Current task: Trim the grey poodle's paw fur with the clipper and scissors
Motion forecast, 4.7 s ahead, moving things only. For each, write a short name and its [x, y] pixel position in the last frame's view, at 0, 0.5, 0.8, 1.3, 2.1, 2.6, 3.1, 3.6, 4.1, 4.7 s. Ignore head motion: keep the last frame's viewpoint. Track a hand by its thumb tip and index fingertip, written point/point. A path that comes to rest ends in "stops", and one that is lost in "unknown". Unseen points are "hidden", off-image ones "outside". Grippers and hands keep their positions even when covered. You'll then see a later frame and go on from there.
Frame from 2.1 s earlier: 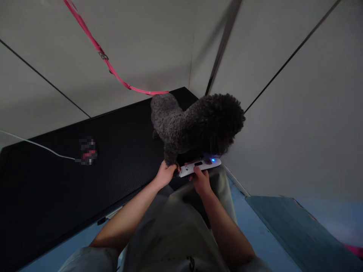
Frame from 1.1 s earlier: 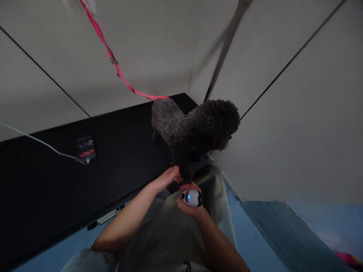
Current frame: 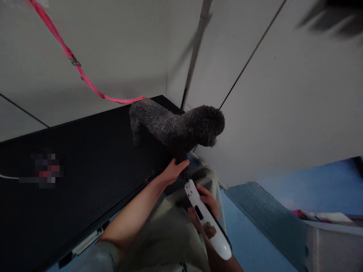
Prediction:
white electric pet clipper: [206, 219] [199, 221] [206, 209] [204, 208] [192, 168] [158, 168] [163, 154] [178, 158] [186, 156] [190, 152]
grey poodle: [173, 128] [173, 128] [173, 127] [177, 128] [175, 128] [170, 123] [167, 113] [171, 117] [165, 114] [167, 113]
left hand: [189, 161]/[183, 165] [189, 163]/[184, 165] [189, 164]/[185, 166] [195, 160]/[189, 166] [144, 132]/[139, 128] [150, 138]/[147, 143] [165, 141]/[159, 137] [161, 144]/[161, 140] [164, 136]/[164, 133] [170, 135]/[168, 135]
right hand: [191, 207]/[200, 199] [186, 206]/[193, 199] [191, 202]/[199, 192] [188, 200]/[199, 190] [187, 165]/[186, 165] [155, 167]/[152, 165] [155, 157]/[157, 155] [175, 156]/[172, 156] [181, 153]/[182, 151] [185, 151]/[186, 148]

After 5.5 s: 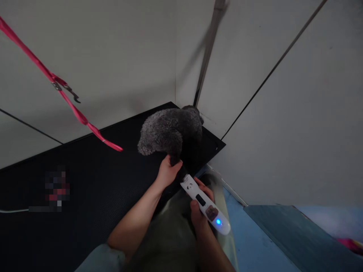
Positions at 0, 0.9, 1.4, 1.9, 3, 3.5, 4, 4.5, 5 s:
white electric pet clipper: [205, 204] [209, 231] [201, 220] [207, 205] hidden [191, 218] [193, 214] [196, 209] [208, 187]
left hand: [181, 161]/[178, 161] [190, 168]/[186, 168] [185, 163]/[182, 163] [185, 159]/[181, 160] [186, 157]/[184, 159] [184, 156]/[181, 159] stops
right hand: [194, 200]/[200, 189] [194, 223]/[207, 208] [188, 217]/[203, 200] [193, 202]/[204, 190] unknown

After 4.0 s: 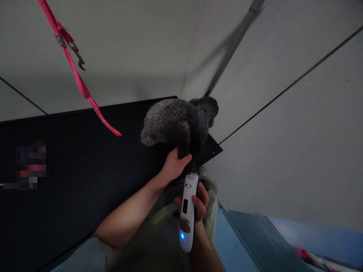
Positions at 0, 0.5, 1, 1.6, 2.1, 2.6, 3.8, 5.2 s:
white electric pet clipper: [189, 215] [194, 211] [207, 191] [210, 176] [210, 174] [205, 173] [200, 173] [207, 190]
grey poodle: [178, 122] [178, 124] [182, 123] [186, 124] [186, 123] [183, 123] [180, 116] [180, 115]
left hand: [190, 155]/[188, 155] [188, 156]/[186, 156] [187, 154]/[184, 155] [188, 153]/[184, 157] [189, 154]/[185, 157] [187, 154]/[184, 158] [186, 160]/[183, 163] [189, 158]/[184, 159]

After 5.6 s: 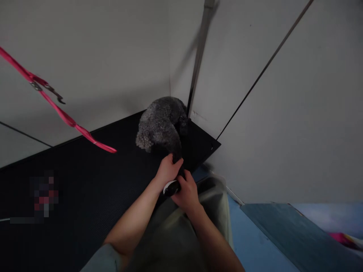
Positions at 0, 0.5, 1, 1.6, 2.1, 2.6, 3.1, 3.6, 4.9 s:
white electric pet clipper: [172, 188] [189, 203] [208, 212] [185, 204] [183, 200] [181, 206] [188, 200] [194, 193] [190, 201]
grey poodle: [162, 123] [157, 128] [156, 124] [153, 121] [152, 120] [149, 119] stops
left hand: [182, 158]/[179, 161] [185, 184]/[190, 186] [177, 151]/[178, 168] [177, 142]/[178, 158] [178, 140]/[179, 155] [176, 138]/[177, 152] [179, 140]/[178, 153] [180, 141]/[179, 155] [176, 139]/[176, 149]
right hand: [172, 190]/[173, 182] [179, 207]/[179, 200] [203, 209]/[198, 197] [173, 195]/[187, 183] [173, 188]/[184, 179] [177, 194]/[179, 185] [177, 188]/[186, 179] [182, 181]/[193, 175] [182, 193]/[189, 183]

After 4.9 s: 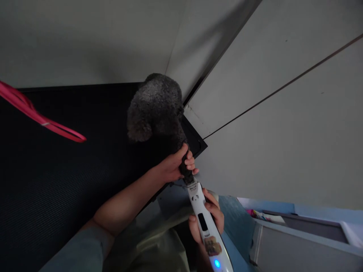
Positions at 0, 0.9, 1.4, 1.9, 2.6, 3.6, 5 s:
white electric pet clipper: [206, 227] [188, 222] [185, 220] [193, 222] [213, 200] [181, 211] [210, 201]
grey poodle: [157, 106] [155, 103] [157, 103] [156, 103] [154, 102] [150, 99] [154, 100]
left hand: [186, 142]/[187, 157] [183, 140]/[184, 153] [185, 140]/[187, 153] [186, 140]/[187, 153] [184, 140]/[185, 153] [182, 137]/[183, 149] [184, 139]/[185, 148]
right hand: [191, 212]/[205, 203] [176, 209]/[192, 207] [173, 205]/[189, 203] [181, 204]/[190, 203] [201, 197]/[208, 187] [182, 206]/[174, 193] [198, 193]/[207, 185]

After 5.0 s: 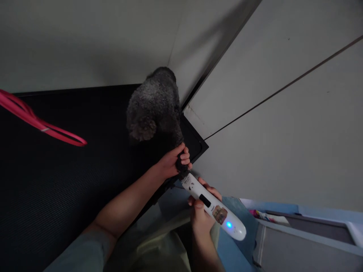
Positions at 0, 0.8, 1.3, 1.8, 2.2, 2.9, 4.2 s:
white electric pet clipper: [212, 206] [208, 183] [208, 184] [217, 198] [214, 194] [190, 224] [182, 181]
grey poodle: [155, 104] [156, 104] [156, 104] [157, 105] [156, 105] [159, 107] [164, 102]
left hand: [185, 143]/[186, 152] [184, 143]/[184, 151] [186, 143]/[185, 153] [185, 143]/[186, 152] [184, 142]/[185, 151] [185, 143]/[186, 152] [173, 152]/[172, 155]
right hand: [199, 198]/[209, 190] [212, 185]/[206, 175] [213, 184]/[205, 175] [208, 193]/[210, 186] [207, 197]/[211, 184] [183, 214]/[177, 199] [182, 178]/[174, 176]

